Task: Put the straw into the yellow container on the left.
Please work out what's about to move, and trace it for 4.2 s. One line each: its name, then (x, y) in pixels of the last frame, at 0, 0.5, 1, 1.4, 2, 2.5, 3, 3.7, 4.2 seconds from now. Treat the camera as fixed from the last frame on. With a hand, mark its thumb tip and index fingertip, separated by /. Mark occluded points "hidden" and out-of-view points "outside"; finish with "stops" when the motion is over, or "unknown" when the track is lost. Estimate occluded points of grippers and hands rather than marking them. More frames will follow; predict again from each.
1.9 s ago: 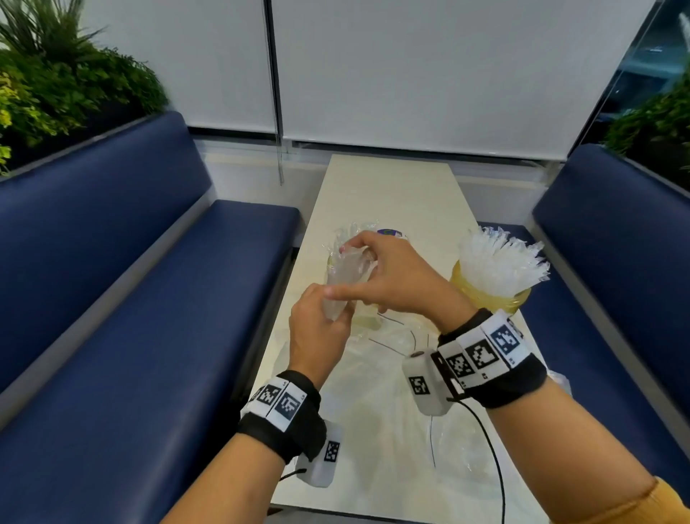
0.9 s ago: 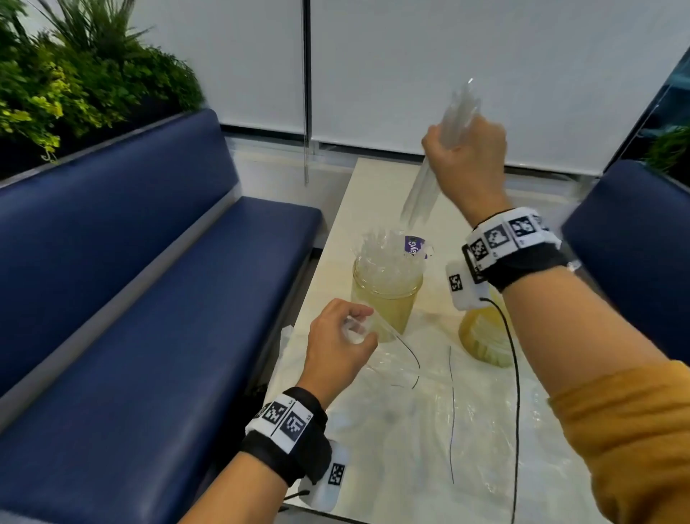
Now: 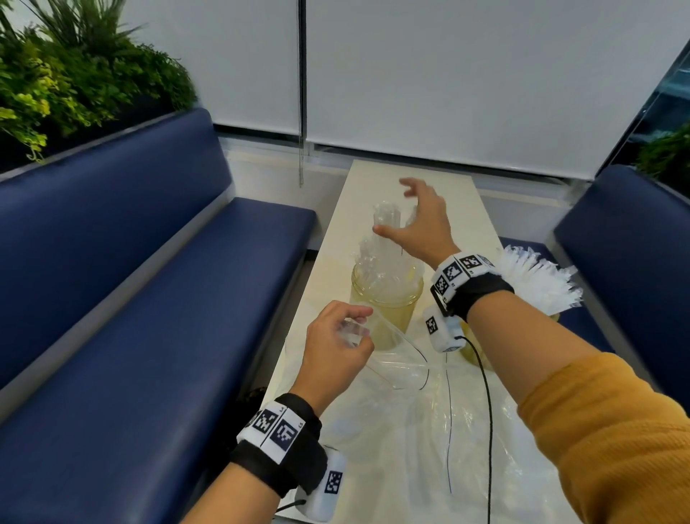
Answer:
bundle of clear wrapped straws: hidden hidden hidden hidden hidden hidden (398, 345) (381, 308) (394, 248)
clear plastic zip bag: (375, 408) (368, 403) (372, 406) (374, 401) (386, 400) (387, 411) (391, 414) (389, 411) (382, 413)
left hand: (369, 334)/(372, 313) (364, 331)/(366, 312) (363, 337)/(371, 311) (365, 338)/(377, 309) (375, 335)/(389, 297) (376, 339)/(398, 299) (420, 377)/(409, 315) (388, 317)/(383, 314) (384, 336)/(377, 329)
right hand: (376, 224)/(400, 186) (379, 206)/(380, 203) (383, 226)/(387, 220) (402, 253)/(429, 271) (403, 339)/(409, 323) (389, 372)/(387, 343) (406, 353)/(418, 352) (367, 261)/(370, 242) (373, 216)/(374, 238)

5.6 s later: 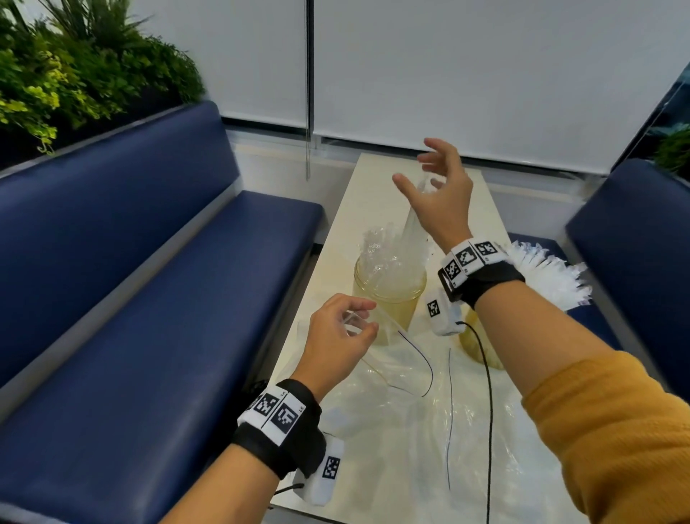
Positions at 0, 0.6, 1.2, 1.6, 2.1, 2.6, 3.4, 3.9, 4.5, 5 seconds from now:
bundle of clear wrapped straws: hidden hidden hidden (388, 349) (395, 321) (382, 298) (414, 194) (410, 207) (403, 221) (409, 242)
clear plastic zip bag: (372, 405) (377, 391) (384, 406) (383, 417) (383, 416) (377, 416) (373, 421) (377, 420) (382, 413) (387, 409)
left hand: (375, 319)/(373, 303) (368, 330)/(382, 295) (376, 349)/(400, 303) (397, 372)/(400, 319) (397, 338)/(387, 330) (392, 322)/(388, 311) (378, 333)/(372, 319) (379, 329)/(374, 315) (380, 324)/(377, 311) (384, 320)/(382, 307)
right hand: (399, 174)/(424, 145) (400, 229)/(406, 248) (387, 376)/(384, 360) (397, 359)/(403, 345) (385, 257)/(394, 291) (351, 292)/(348, 303) (400, 166)/(401, 163) (389, 198)/(391, 186) (401, 183)/(397, 165) (400, 192)/(406, 211)

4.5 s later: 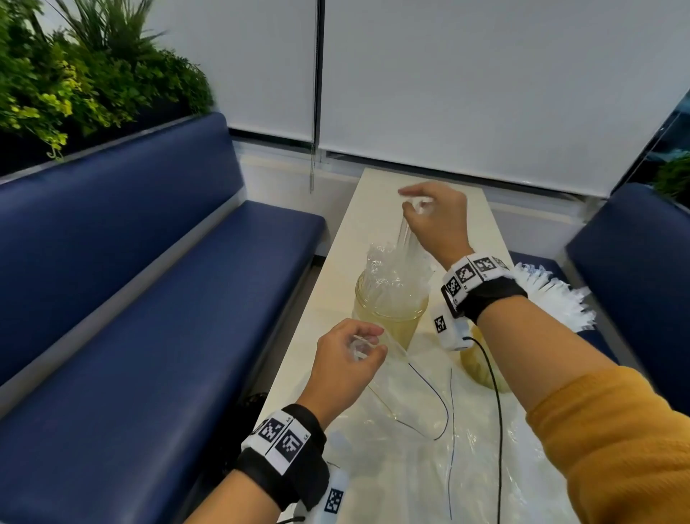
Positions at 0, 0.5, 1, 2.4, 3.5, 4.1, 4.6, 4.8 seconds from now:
bundle of clear wrapped straws: (409, 240) (413, 261) hidden hidden hidden hidden hidden hidden
bundle of clear wrapped straws: hidden hidden hidden hidden (441, 174) (432, 216) (403, 227) (405, 242)
clear plastic zip bag: (383, 434) (388, 432) (379, 434) (385, 463) (386, 417) stops
left hand: (384, 343)/(380, 330) (388, 340)/(386, 326) (370, 362)/(387, 328) (376, 396)/(412, 344) (390, 241)/(390, 247) (390, 273)/(386, 272) (445, 184)/(428, 133) (426, 190)/(419, 206)
right hand: (407, 202)/(404, 184) (406, 211)/(411, 229) (386, 261)/(388, 241) (421, 399)/(413, 389) (405, 194)/(416, 194) (398, 218)/(407, 224) (376, 250)/(384, 249) (378, 244)/(399, 235)

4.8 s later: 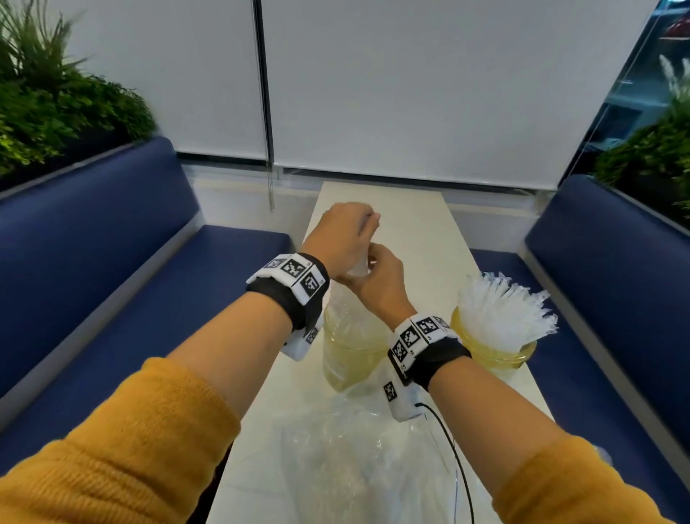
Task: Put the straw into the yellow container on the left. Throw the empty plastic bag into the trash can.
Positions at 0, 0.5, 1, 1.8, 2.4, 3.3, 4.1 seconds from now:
clear plastic zip bag: (361, 465) (361, 465) (361, 465) (361, 465) (361, 465) (364, 469) outside
left hand: (374, 212)/(370, 227) (390, 238)/(381, 258) (373, 292)/(371, 269) (362, 291)/(361, 272) (362, 293)/(363, 272) (316, 442)/(293, 401) (332, 407)/(337, 374)
right hand: (332, 271)/(353, 259) (368, 284)/(370, 270) (390, 265)/(384, 251) (370, 291)/(373, 270) (485, 264)/(488, 253) (384, 433)/(391, 422) (425, 484)/(413, 499)

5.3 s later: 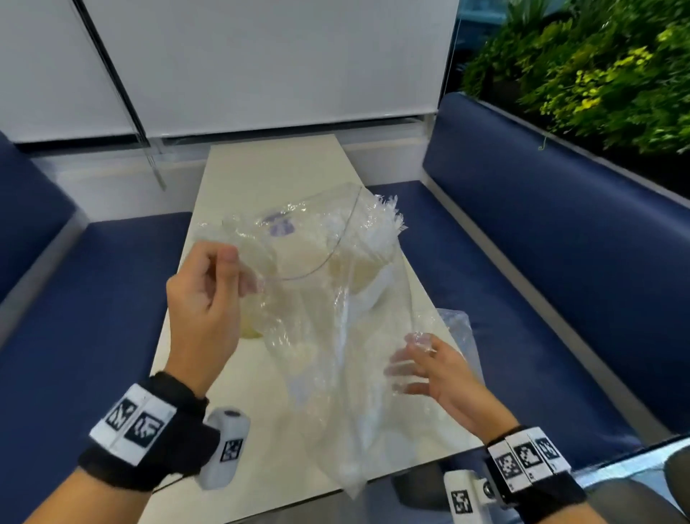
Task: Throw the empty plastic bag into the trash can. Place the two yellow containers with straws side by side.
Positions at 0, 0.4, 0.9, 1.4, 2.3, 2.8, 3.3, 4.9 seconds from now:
clear plastic zip bag: (329, 324) (409, 356) (403, 378) (382, 354) (281, 395) (251, 378) hidden hidden
clear plastic zip bag: (426, 378) (426, 362) (418, 375) (397, 351) (292, 401) (250, 387) hidden hidden
left hand: (227, 249)/(241, 270) (334, 350)/(330, 391) (367, 363)/(332, 353) (323, 344)/(314, 314) (191, 348)/(226, 318) (159, 347)/(139, 349) unknown
right hand: (408, 345)/(404, 344) (471, 308)/(471, 305) (455, 374)/(462, 361) (450, 350)/(444, 331) (278, 383)/(279, 373) (299, 376)/(313, 375) unknown

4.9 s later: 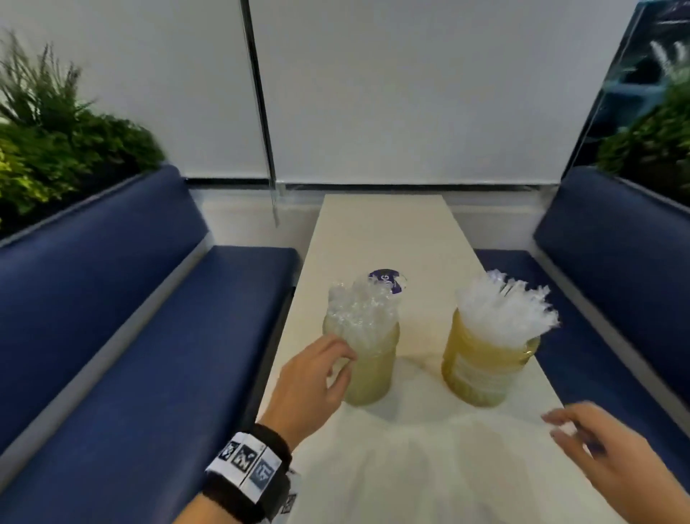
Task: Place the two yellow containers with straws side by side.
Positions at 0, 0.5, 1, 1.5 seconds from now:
yellow container of clear straws: (363, 348) (364, 335) (371, 311) (370, 284)
yellow container of white straws: (491, 350) (465, 350) (435, 317) (429, 294)

